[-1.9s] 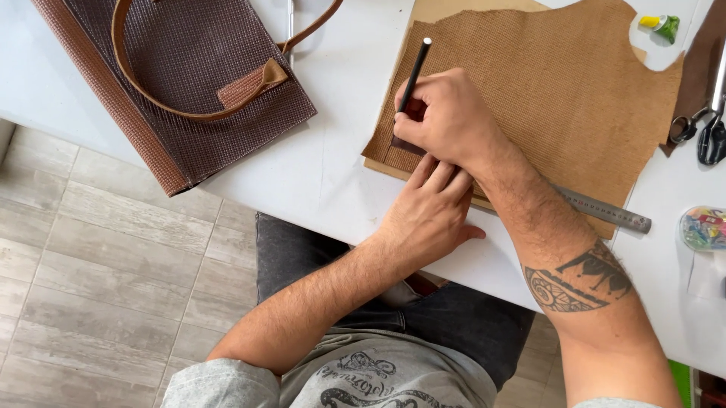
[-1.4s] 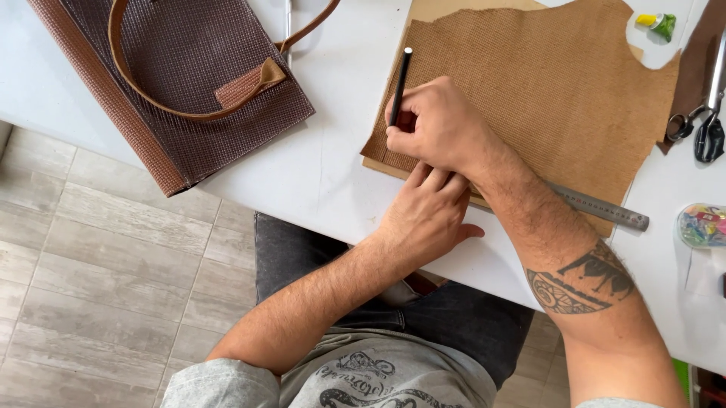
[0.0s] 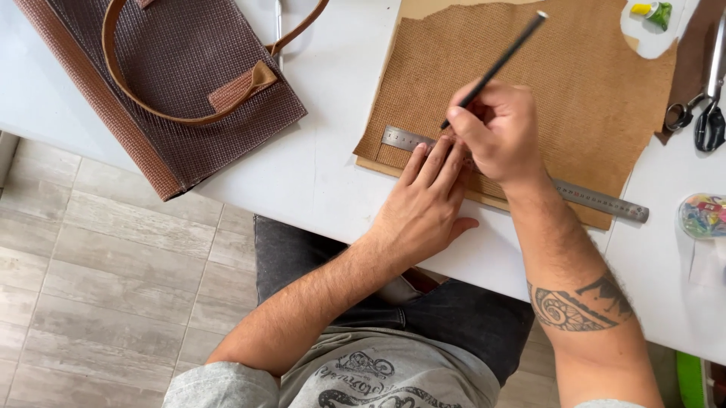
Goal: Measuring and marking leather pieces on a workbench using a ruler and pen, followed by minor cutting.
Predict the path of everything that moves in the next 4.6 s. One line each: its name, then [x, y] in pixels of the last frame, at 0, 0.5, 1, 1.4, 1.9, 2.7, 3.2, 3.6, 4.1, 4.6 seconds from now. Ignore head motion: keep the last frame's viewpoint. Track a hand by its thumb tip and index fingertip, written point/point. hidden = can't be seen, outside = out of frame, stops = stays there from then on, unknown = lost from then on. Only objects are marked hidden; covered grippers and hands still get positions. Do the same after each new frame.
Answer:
steel ruler: [516, 176] [521, 186] [531, 187] [537, 189] [539, 187] [536, 181] stops
black pen: [495, 69] [698, 253] [673, 286] [589, 217] [584, 209] [580, 212] [582, 212] stops
left hand: [476, 223]/[468, 159] [471, 225]/[471, 178] [466, 202]/[476, 176] [402, 162]/[401, 110] [392, 165]/[398, 113] [394, 170]/[399, 123] [392, 177]/[394, 129] [394, 175]/[397, 130] [399, 171]/[398, 131] [401, 169]/[400, 128]
right hand: [450, 106]/[449, 119] [646, 244]/[631, 249] [642, 257]/[640, 242] [563, 201]/[591, 209] [556, 189]/[586, 200] [557, 188]/[577, 207] [558, 188]/[580, 203] [559, 187]/[581, 202] [570, 187]/[584, 208] [569, 185]/[582, 206]

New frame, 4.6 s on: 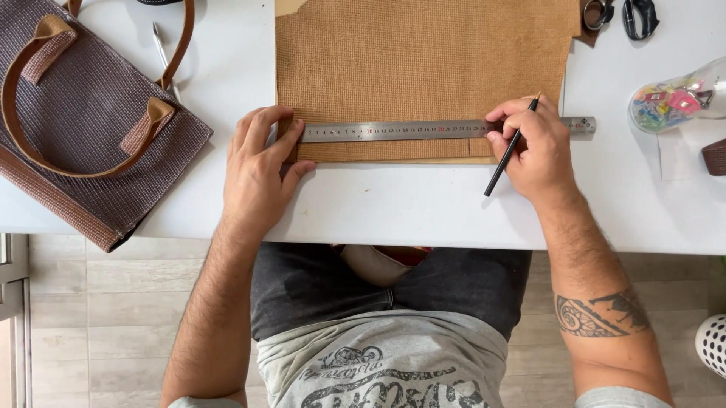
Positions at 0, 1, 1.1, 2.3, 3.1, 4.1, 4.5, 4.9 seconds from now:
steel ruler: [448, 130] [441, 130] [442, 130] [406, 128] [398, 129] [397, 129] [402, 129] [414, 129]
black pen: [513, 146] [513, 146] [512, 146] [336, 106] [291, 76] [296, 84] [325, 100] [387, 99]
left hand: [317, 160]/[301, 121] [320, 160]/[302, 139] [318, 158]/[302, 137] [368, 198]/[337, 149] [365, 193]/[336, 153] [364, 191]/[336, 146] [363, 191]/[337, 149] [386, 202]/[346, 137]
right hand: [489, 124]/[507, 141] [489, 126]/[507, 141] [489, 126]/[507, 141] [311, 116]/[310, 116] [276, 98]/[282, 104] [281, 102]/[286, 106] [299, 110]/[302, 116] [360, 111]/[361, 114]

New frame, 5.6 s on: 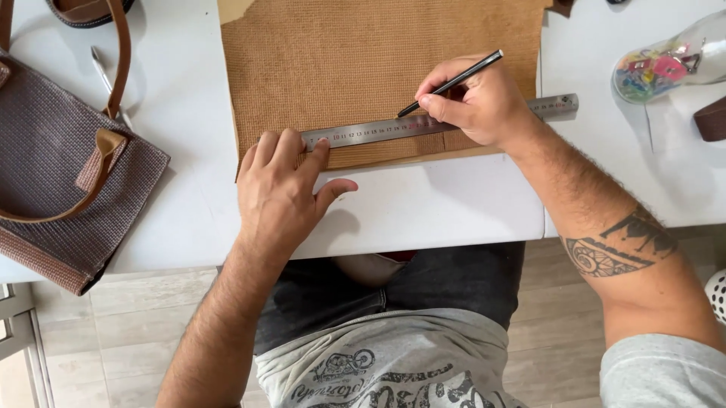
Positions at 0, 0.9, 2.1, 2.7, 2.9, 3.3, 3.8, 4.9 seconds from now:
steel ruler: [427, 125] [438, 120] [313, 5] [274, 28] stops
black pen: [450, 84] [499, 80] [606, 77] [513, 122] [508, 119] [504, 117] [504, 116] [508, 121]
left hand: [360, 183]/[321, 144] [350, 168]/[324, 142] [241, 59]/[237, 57] [271, 107]/[265, 89] [267, 108]/[259, 94] [268, 106]/[259, 90] stops
right hand: [419, 99]/[419, 104] [465, 91]/[467, 96] [586, 40]/[585, 54] [470, 114]/[477, 116] [464, 114]/[471, 119] [461, 112]/[467, 115] [462, 112]/[468, 115] [465, 119]/[471, 123]

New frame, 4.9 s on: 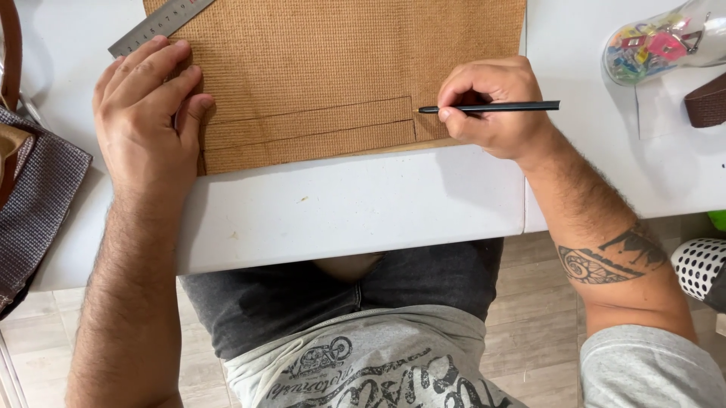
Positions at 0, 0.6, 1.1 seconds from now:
black pen: [488, 108] [591, 5] [568, 32]
left hand: [211, 85]/[198, 72] [208, 90]/[197, 73] [199, 93]/[132, 10]
right hand: [440, 107]/[447, 111] [556, 42]/outside outside

